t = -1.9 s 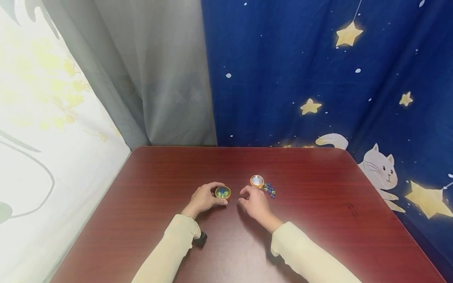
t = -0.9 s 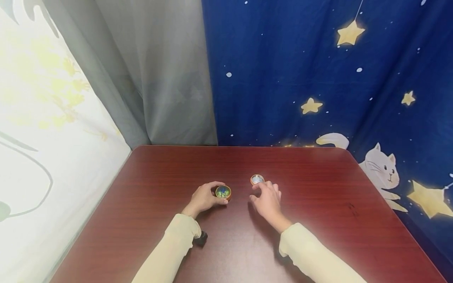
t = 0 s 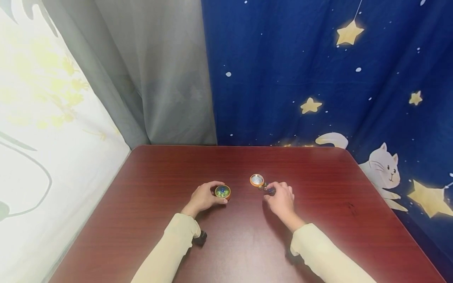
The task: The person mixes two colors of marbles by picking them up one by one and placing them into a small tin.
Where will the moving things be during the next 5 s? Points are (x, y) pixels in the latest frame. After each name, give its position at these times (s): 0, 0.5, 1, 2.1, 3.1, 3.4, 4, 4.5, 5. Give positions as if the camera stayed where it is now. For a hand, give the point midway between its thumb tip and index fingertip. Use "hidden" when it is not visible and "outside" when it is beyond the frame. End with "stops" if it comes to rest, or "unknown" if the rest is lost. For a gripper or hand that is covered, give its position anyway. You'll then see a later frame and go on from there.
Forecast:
blue glass marble: (273, 195) (273, 195) (273, 194) (270, 196) (258, 196) (254, 196) (246, 196) (240, 195) (232, 193)
right hand: (262, 194) (266, 196) (267, 197) (265, 200) (254, 197) (250, 197) (242, 197) (234, 196) (227, 195)

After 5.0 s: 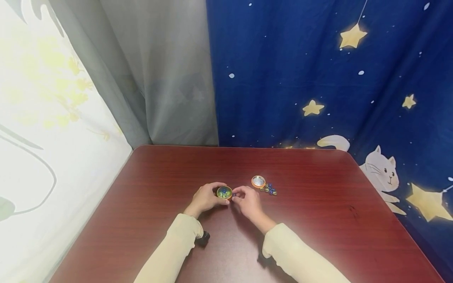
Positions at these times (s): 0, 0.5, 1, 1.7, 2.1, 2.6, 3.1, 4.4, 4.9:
right hand: (228, 196) (225, 196) (225, 195) (234, 199) (239, 197) (245, 195) (252, 190) (268, 190) (270, 194)

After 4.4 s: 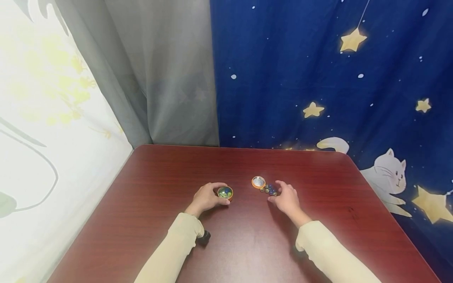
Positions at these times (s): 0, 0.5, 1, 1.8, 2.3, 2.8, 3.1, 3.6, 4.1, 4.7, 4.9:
clear green glass marble: (275, 194) (275, 194) (275, 193) (275, 193) (275, 193) (275, 193) (273, 192) (269, 189) (262, 189) (250, 193) (247, 195)
right hand: (269, 190) (271, 194) (271, 196) (271, 195) (271, 195) (272, 193) (271, 192) (267, 190) (260, 190) (246, 195) (243, 196)

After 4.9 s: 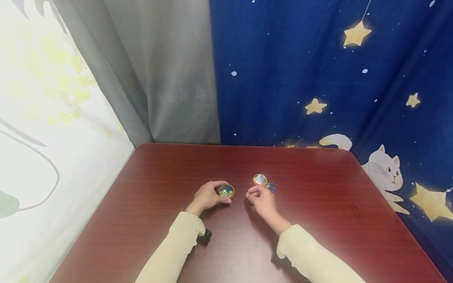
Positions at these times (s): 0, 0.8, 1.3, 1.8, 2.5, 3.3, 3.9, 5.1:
clear green glass marble: (248, 194) (235, 193) (233, 193) hidden hidden hidden hidden hidden
right hand: (244, 196) (231, 195) (229, 195) (230, 195) (231, 197) (242, 197) (259, 194) (268, 193)

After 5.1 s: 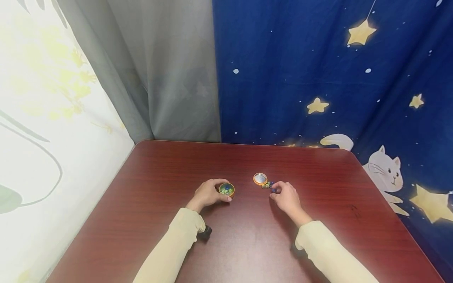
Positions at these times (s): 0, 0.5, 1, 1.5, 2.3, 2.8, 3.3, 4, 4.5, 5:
blue glass marble: (273, 191) (273, 192) (272, 194) (266, 194) (255, 191) (242, 192) (236, 192) (233, 190) hidden hidden
right hand: (268, 193) (267, 195) (267, 197) (261, 196) (249, 194) (237, 194) (230, 193) stops

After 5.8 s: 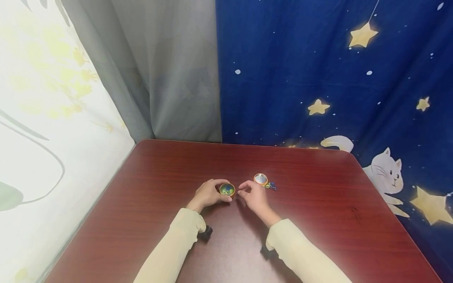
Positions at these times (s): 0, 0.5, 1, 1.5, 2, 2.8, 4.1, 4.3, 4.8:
dark blue glass marble: hidden hidden hidden hidden hidden (275, 186) (274, 184) (272, 183) (265, 184)
right hand: (235, 191) (240, 186) (248, 183) (258, 183) (264, 185) (270, 185) (271, 185) (270, 184) (261, 185)

